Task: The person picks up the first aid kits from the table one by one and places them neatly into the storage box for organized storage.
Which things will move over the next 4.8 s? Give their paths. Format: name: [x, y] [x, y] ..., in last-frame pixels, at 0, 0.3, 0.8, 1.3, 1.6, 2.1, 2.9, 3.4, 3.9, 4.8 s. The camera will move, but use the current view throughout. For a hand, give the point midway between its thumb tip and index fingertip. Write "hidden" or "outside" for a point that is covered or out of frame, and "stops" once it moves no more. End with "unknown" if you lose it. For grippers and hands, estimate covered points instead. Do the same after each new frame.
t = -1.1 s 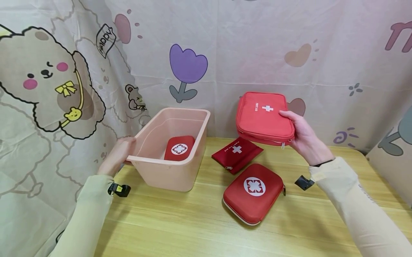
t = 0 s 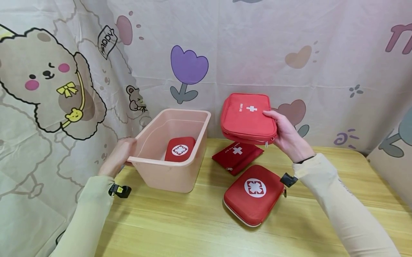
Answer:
red soft zippered first aid bag: [248, 119] [244, 118] [235, 118] [225, 118] [222, 119] [214, 119] [200, 121] [191, 121] [184, 123] [171, 127]
right hand: [260, 110] [255, 110] [246, 110] [237, 110] [233, 112] [225, 112] [210, 114] [201, 113] [193, 115] [180, 116]

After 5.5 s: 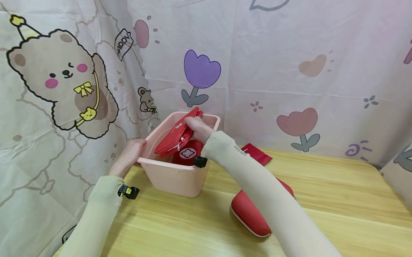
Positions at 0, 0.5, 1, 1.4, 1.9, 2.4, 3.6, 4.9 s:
red soft zippered first aid bag: [176, 134] [174, 141] [177, 143] [179, 148] [183, 149] stops
right hand: [182, 121] [173, 129] [177, 137] [179, 130] [169, 132] [188, 129] [221, 134] [263, 148]

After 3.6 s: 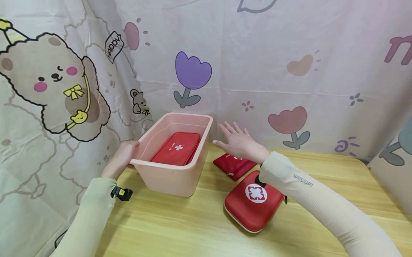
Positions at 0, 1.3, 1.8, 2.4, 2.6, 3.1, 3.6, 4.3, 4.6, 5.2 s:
red hard-shell first aid case: [254, 201] [254, 201] [254, 201] [254, 201] [254, 201] [255, 200] [256, 201] [256, 202] [258, 202] [263, 203]
right hand: [213, 134] [254, 146] [257, 155] [255, 173] [252, 177] [246, 182] [246, 183] [246, 184] [246, 185] [249, 188]

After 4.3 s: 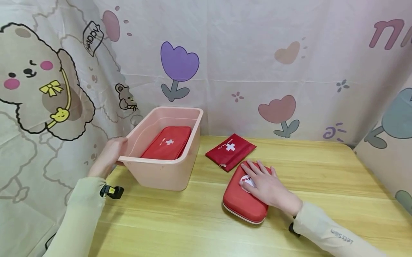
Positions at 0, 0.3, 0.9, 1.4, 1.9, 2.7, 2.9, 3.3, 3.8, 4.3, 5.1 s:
red hard-shell first aid case: [248, 193] [249, 193] [255, 194] [255, 193] [254, 192] [254, 190] [255, 190] [256, 191] [257, 187] [257, 181] [257, 171]
right hand: [237, 176] [238, 177] [240, 179] [242, 176] [256, 177] [255, 178] [252, 183] [254, 180] [260, 176] [265, 169] [266, 158]

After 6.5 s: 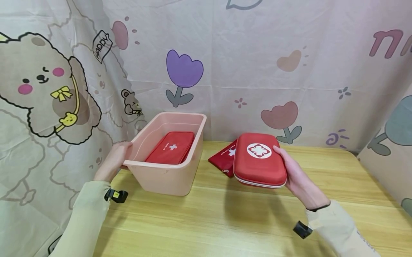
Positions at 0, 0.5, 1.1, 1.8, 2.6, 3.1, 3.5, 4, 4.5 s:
red hard-shell first aid case: [259, 160] [257, 152] [253, 145] [248, 138] [239, 133] [230, 132] [225, 132] [217, 130] [210, 128]
right hand: [270, 148] [267, 141] [265, 133] [259, 125] [249, 121] [241, 120] [236, 120] [227, 120] [220, 118]

